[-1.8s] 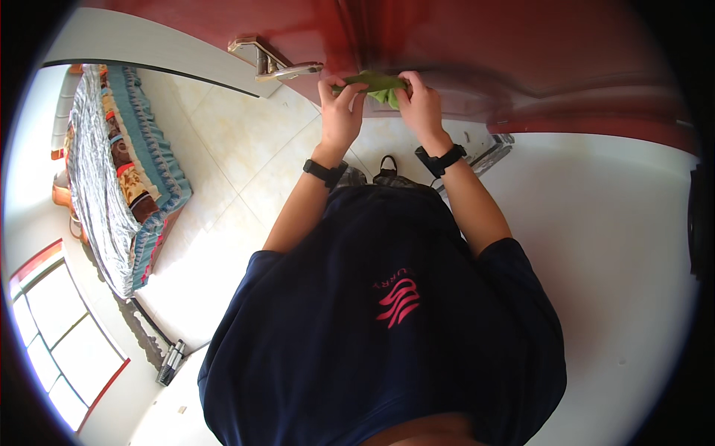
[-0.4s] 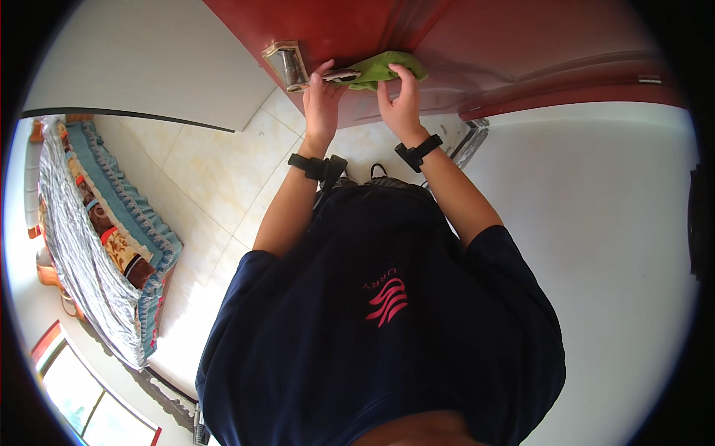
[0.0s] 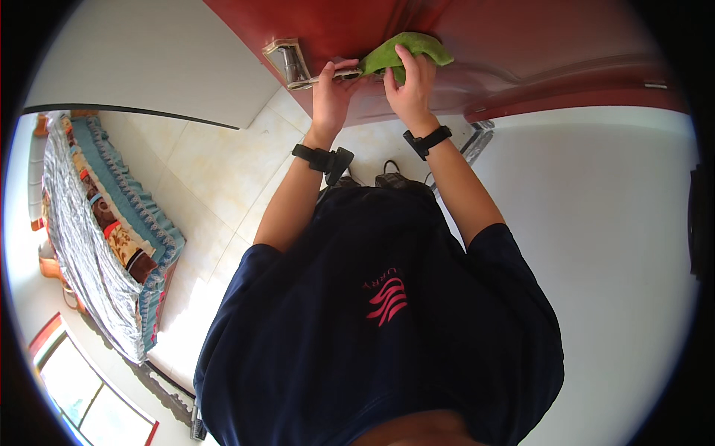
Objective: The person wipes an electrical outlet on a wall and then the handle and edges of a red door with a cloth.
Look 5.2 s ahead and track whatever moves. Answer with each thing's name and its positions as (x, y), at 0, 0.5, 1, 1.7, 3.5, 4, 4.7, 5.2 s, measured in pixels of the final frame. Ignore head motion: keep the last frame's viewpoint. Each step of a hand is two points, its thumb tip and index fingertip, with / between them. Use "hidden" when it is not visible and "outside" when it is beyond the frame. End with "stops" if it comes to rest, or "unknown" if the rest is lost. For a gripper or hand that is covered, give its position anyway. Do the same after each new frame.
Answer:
green cloth: (402, 51) (375, 74) (386, 77) (405, 88) (384, 89) (404, 87) (408, 83) (402, 68)
red door with metal handle: (458, 45) (458, 45) (458, 45) (458, 45) (433, 52) (439, 52) (441, 50) (445, 38)
left hand: (328, 64)/(352, 62) (308, 71)/(330, 68) (358, 95)/(351, 83) (378, 89)/(373, 92) (352, 79)/(343, 70) (346, 77)/(340, 71) stops
right hand: (392, 68)/(398, 46) (378, 88)/(372, 68) (389, 89)/(389, 77) (430, 90)/(436, 80) (375, 93)/(375, 88) (412, 84)/(412, 84) (401, 83)/(402, 79) (413, 62)/(415, 62)

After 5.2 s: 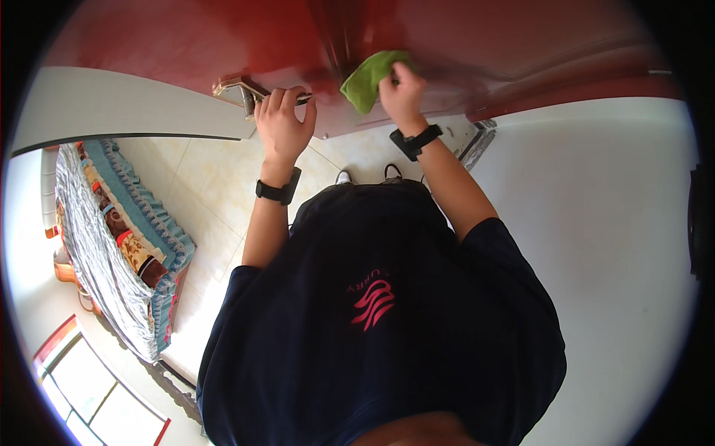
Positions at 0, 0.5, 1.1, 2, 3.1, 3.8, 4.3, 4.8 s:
green cloth: (371, 77) (419, 71) (379, 89) (462, 81) (542, 50) (494, 76) (428, 82) (359, 68)
red door with metal handle: (391, 42) (388, 45) (398, 51) (412, 49) (421, 48) (420, 56) (414, 55) (426, 66)
left hand: (309, 98)/(303, 91) (309, 99)/(303, 92) (304, 94)/(299, 88) (286, 90)/(280, 93) (284, 92)/(281, 93) (286, 89)/(282, 91) (293, 85)/(288, 88) (294, 76)/(297, 69)
right hand: (381, 69)/(384, 69) (420, 68)/(422, 67) (367, 93)/(366, 90) (473, 73)/(473, 77) (566, 40)/(574, 39) (500, 70)/(510, 71) (414, 76)/(421, 73) (353, 65)/(359, 60)

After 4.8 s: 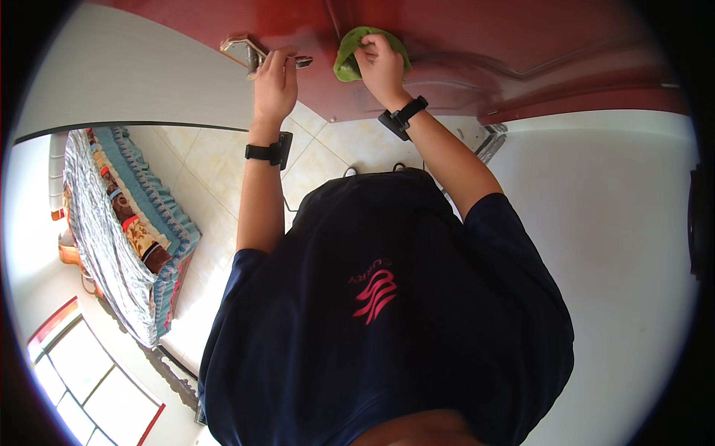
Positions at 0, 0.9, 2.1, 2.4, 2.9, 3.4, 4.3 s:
green cloth: (363, 52) (315, 38) (250, 87) (224, 77) (238, 84) (268, 106) (224, 189)
red door with metal handle: (430, 47) (415, 52) (356, 9) (324, 8) (340, 18) (364, 16) (338, 131)
left hand: (292, 57)/(296, 51) (277, 61)/(277, 47) (231, 81)/(222, 56) (202, 71)/(179, 51) (218, 77)/(189, 59) (244, 110)/(218, 95) (203, 189)/(141, 139)
right hand: (357, 49)/(363, 43) (333, 53)/(332, 15) (259, 98)/(247, 88) (247, 104)/(226, 82) (258, 109)/(237, 88) (277, 122)/(258, 102) (276, 160)/(329, 125)

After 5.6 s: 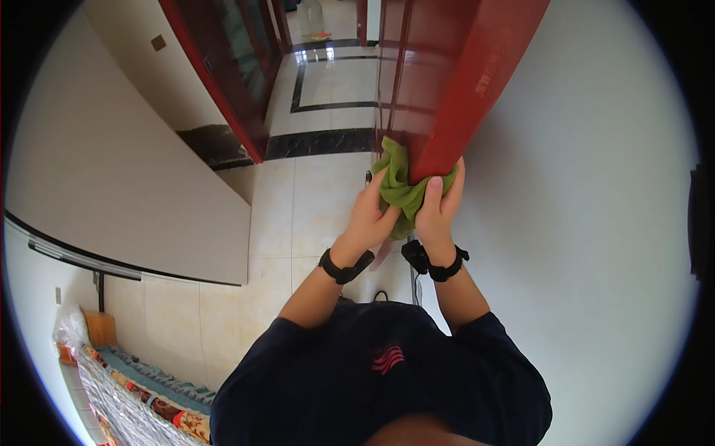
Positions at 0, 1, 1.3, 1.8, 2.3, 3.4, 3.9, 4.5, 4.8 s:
green cloth: (407, 187) (453, 214) (456, 224) (452, 236) (444, 207) (432, 222) (421, 178) (427, 213) (426, 214)
red door with metal handle: (430, 95) (465, 128) (455, 158) (430, 114) stops
left hand: (399, 199)/(397, 162) (439, 204)/(444, 187) (442, 208)/(444, 199) (443, 213)/(445, 204) (428, 185)/(430, 179) (414, 162)/(428, 176) (412, 167)/(422, 160) (418, 202)/(430, 205) (415, 203)/(428, 205)
right hand: (435, 177)/(450, 142) (487, 224)/(502, 225) (488, 239)/(494, 243) (468, 251)/(478, 254) (442, 223)/(447, 219) (405, 193)/(406, 184) (403, 190)/(412, 176) (414, 223)/(433, 232) (418, 230)/(431, 235)

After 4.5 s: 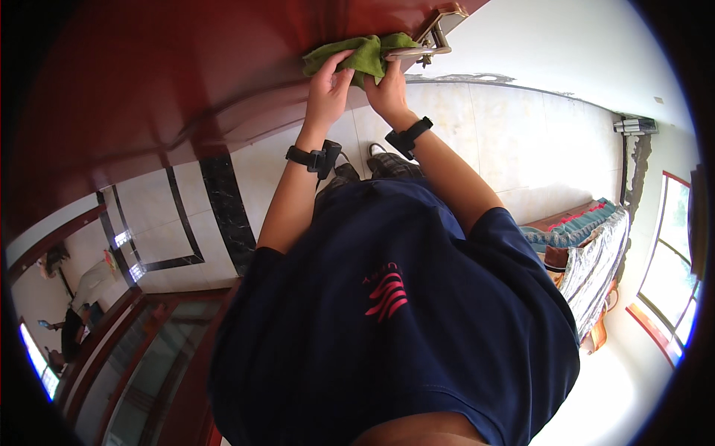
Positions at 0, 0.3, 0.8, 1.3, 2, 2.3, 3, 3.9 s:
green cloth: (360, 57) (359, 60) (354, 71) (342, 77) (302, 67) (254, 76) (200, 108) (123, 154)
left hand: (351, 69)/(351, 52) (344, 73)/(346, 56) (331, 74)/(325, 75) (317, 75)/(317, 82) (271, 71)/(282, 68) (218, 87)/(229, 86) (164, 124)/(177, 112) (98, 179)/(102, 171)
right hand: (366, 75)/(383, 51) (378, 70)/(387, 54) (377, 77)/(388, 61) (361, 74)/(370, 65) (319, 65)/(317, 57) (274, 65)/(274, 61) (225, 106)/(214, 89) (142, 153)/(131, 139)

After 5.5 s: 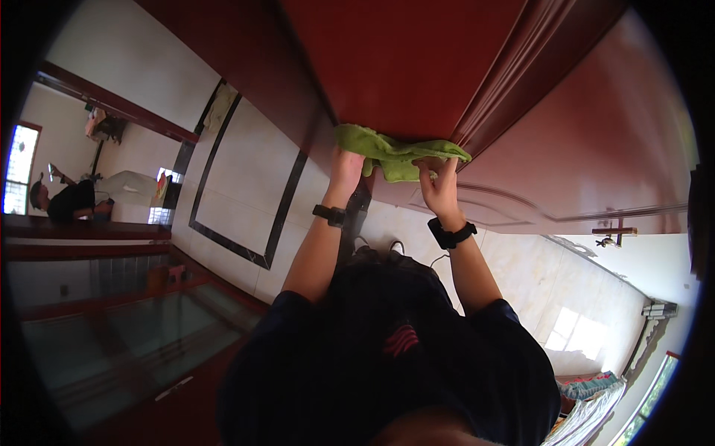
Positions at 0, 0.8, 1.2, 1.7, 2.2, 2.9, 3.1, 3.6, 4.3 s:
green cloth: (398, 153) (303, 109) (300, 95) (272, 52) (315, 115) (305, 117) (286, 92) (281, 104) (329, 139)
left hand: (351, 141)/(359, 130) (258, 102)/(265, 90) (262, 86)/(272, 78) (239, 46)/(247, 32) (290, 108)/(290, 105) (279, 106)/(276, 111) (252, 76)/(255, 69) (257, 83)/(257, 76) (317, 143)/(322, 137)
right hand: (423, 166)/(436, 152) (323, 131)/(333, 104) (325, 104)/(342, 81) (308, 53)/(339, 25) (340, 119)/(353, 110) (321, 127)/(341, 113) (309, 105)/(330, 83) (310, 95)/(327, 77) (337, 142)/(343, 130)

